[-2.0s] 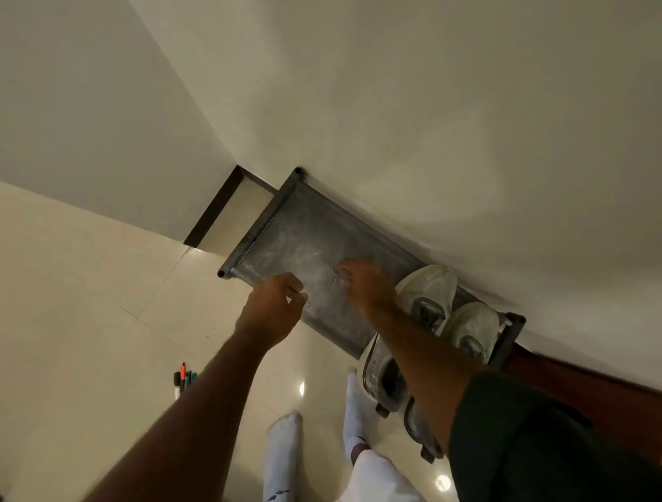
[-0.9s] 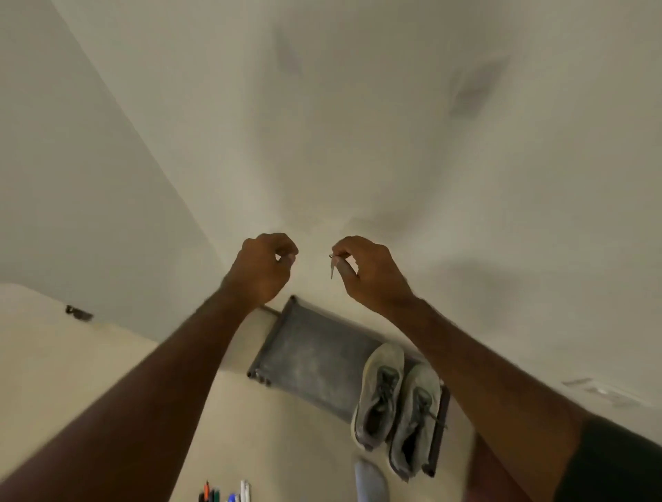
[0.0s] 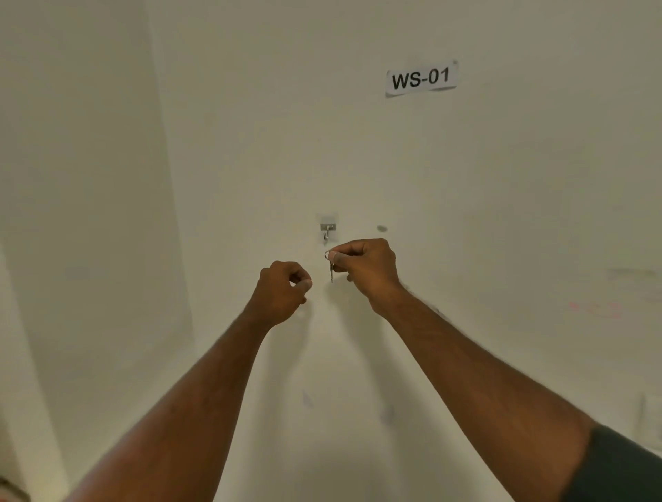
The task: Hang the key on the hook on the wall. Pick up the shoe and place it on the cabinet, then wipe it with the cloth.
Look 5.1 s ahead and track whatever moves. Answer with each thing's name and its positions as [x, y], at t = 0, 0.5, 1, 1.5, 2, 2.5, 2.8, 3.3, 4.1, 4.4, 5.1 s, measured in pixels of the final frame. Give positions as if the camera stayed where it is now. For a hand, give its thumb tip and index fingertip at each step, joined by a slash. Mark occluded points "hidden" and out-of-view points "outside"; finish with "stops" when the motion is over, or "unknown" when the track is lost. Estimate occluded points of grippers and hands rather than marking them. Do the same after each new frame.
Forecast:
small metal key on a ring: [331, 267] [323, 244] [326, 252] [325, 249] [325, 249] hidden hidden hidden hidden hidden hidden
left hand: [304, 282]/[306, 286] [301, 261]/[303, 267] [296, 265]/[297, 269] [305, 292]/[306, 296] [382, 404]/[382, 408] outside outside outside outside outside outside
right hand: [331, 254]/[330, 254] [329, 234]/[328, 233] [330, 243]/[331, 243] [348, 282]/[348, 287] [449, 430]/[447, 435] outside outside outside outside outside outside

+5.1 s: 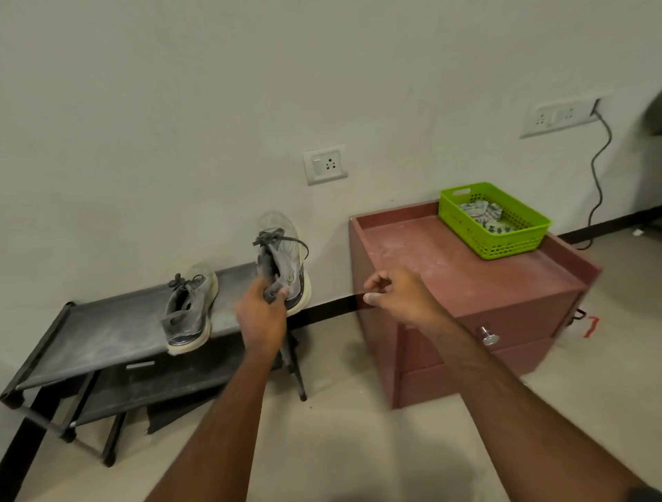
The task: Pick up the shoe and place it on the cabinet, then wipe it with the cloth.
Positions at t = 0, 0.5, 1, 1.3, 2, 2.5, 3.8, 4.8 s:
gray sneaker: [281, 262] [443, 260] [456, 274] [457, 254] stops
gray and white checkered cloth: [496, 227] [496, 227] [496, 227] [496, 227] [483, 219] [505, 203] [477, 271] [465, 295]
left hand: [293, 285]/[287, 287] [442, 279]/[434, 272] [448, 274]/[425, 279] [459, 230]/[448, 237] [466, 222]/[466, 220] [446, 236]/[460, 238] [504, 290]/[480, 250] [457, 283]/[442, 273]
right hand: [374, 297]/[373, 291] [483, 291]/[476, 285] [488, 289]/[484, 283] [515, 239]/[512, 234] [491, 225]/[489, 224] [528, 206]/[515, 198] [482, 264]/[469, 258] [475, 283]/[472, 282]

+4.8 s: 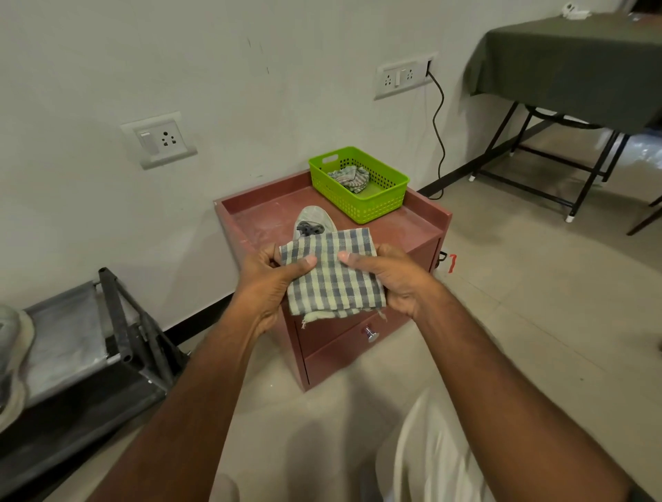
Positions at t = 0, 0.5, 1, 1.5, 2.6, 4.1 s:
gray sneaker: [314, 223] [314, 223] [314, 223] [314, 247] [327, 263] [322, 258]
gray and white checkered cloth: [331, 273] [331, 291] [302, 289] [353, 263] [354, 243] [368, 256]
left hand: [318, 264]/[306, 255] [315, 280]/[316, 278] [299, 279]/[304, 270] [334, 286]/[316, 269] [301, 280]/[302, 270] [295, 270]/[295, 273]
right hand: [337, 259]/[337, 257] [332, 259]/[340, 262] [307, 267]/[308, 256] [359, 251]/[357, 251] [367, 258]/[363, 229] [384, 269]/[372, 250]

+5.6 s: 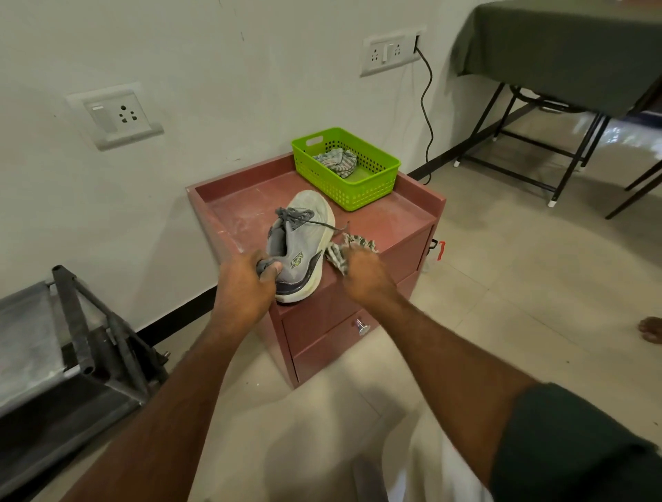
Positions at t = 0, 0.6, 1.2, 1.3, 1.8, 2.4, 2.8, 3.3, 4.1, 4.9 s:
gray sneaker: [301, 245] [316, 234] [304, 232] [304, 233] [298, 245] [289, 243] [293, 237] [292, 245] [298, 248] [298, 244]
gray and white checkered cloth: [350, 250] [293, 264] [300, 263] [297, 264] [346, 241] [308, 245] [304, 261] [307, 234] [313, 234] [314, 234]
right hand: [355, 268]/[347, 244] [314, 298]/[295, 248] [316, 301]/[295, 251] [317, 306]/[293, 254] [346, 256]/[339, 244] [320, 269]/[307, 234] [317, 280]/[296, 249] [318, 263]/[308, 228] [325, 262]/[313, 228] [331, 267]/[319, 235]

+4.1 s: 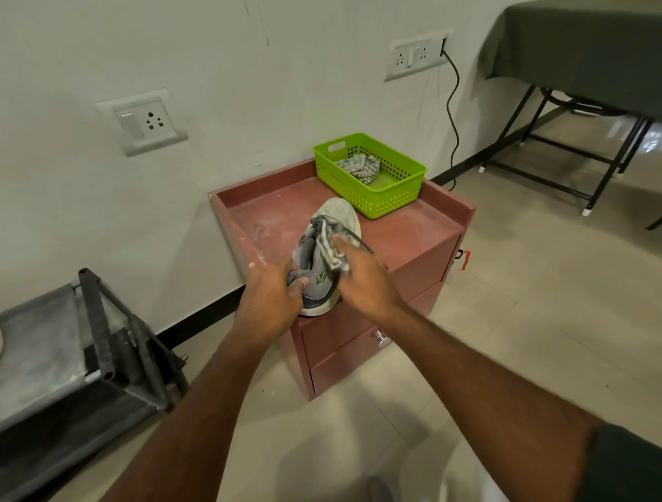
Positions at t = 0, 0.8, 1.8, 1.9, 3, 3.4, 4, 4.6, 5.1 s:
gray sneaker: [321, 259] [320, 254] [318, 228] [307, 214] [327, 251] [321, 248] [326, 253] stops
gray and white checkered cloth: [336, 243] [336, 242] [337, 234] [331, 235] [383, 236] [335, 251] [379, 223] [386, 217] [329, 260]
left hand: [303, 277]/[296, 284] [308, 276]/[299, 284] [297, 259]/[307, 249] [300, 266]/[311, 252] [317, 289]/[314, 244] [314, 281]/[309, 240] [315, 285]/[308, 239] [316, 285]/[305, 247] [314, 292]/[306, 261]
right hand: [347, 273]/[336, 237] [353, 277]/[341, 244] [332, 257]/[328, 214] [326, 251]/[317, 218] [392, 243]/[378, 235] [344, 270]/[326, 243] [386, 246]/[383, 217] [384, 229]/[372, 208] [344, 274]/[319, 261]

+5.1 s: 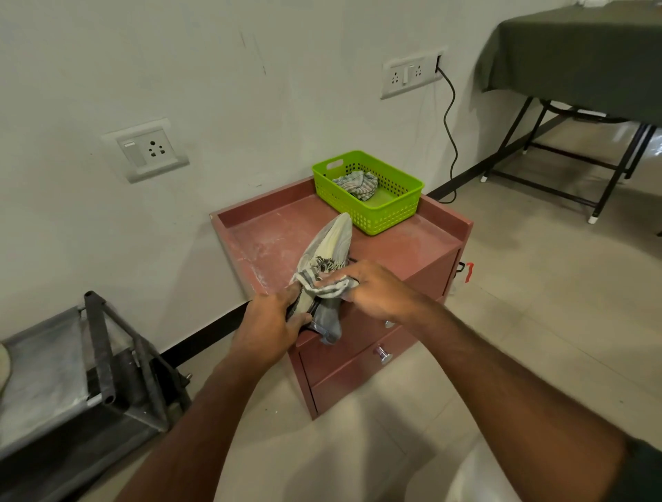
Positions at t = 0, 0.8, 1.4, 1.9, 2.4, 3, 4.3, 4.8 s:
gray and white checkered cloth: [325, 281] [328, 260] [371, 240] [333, 307] [362, 305] [339, 327] [352, 267] [347, 265]
left hand: [310, 313]/[301, 282] [315, 317]/[309, 266] [306, 312]/[309, 265] [301, 311]/[306, 265] [294, 311]/[306, 267] [294, 311]/[307, 268] [303, 305]/[306, 269] [300, 303]/[303, 267]
right hand: [339, 294]/[314, 282] [345, 287]/[323, 250] [378, 269]/[369, 234] [338, 344]/[312, 293] [379, 308]/[364, 285] [358, 317]/[343, 308] [369, 291]/[352, 266] [367, 286]/[358, 258]

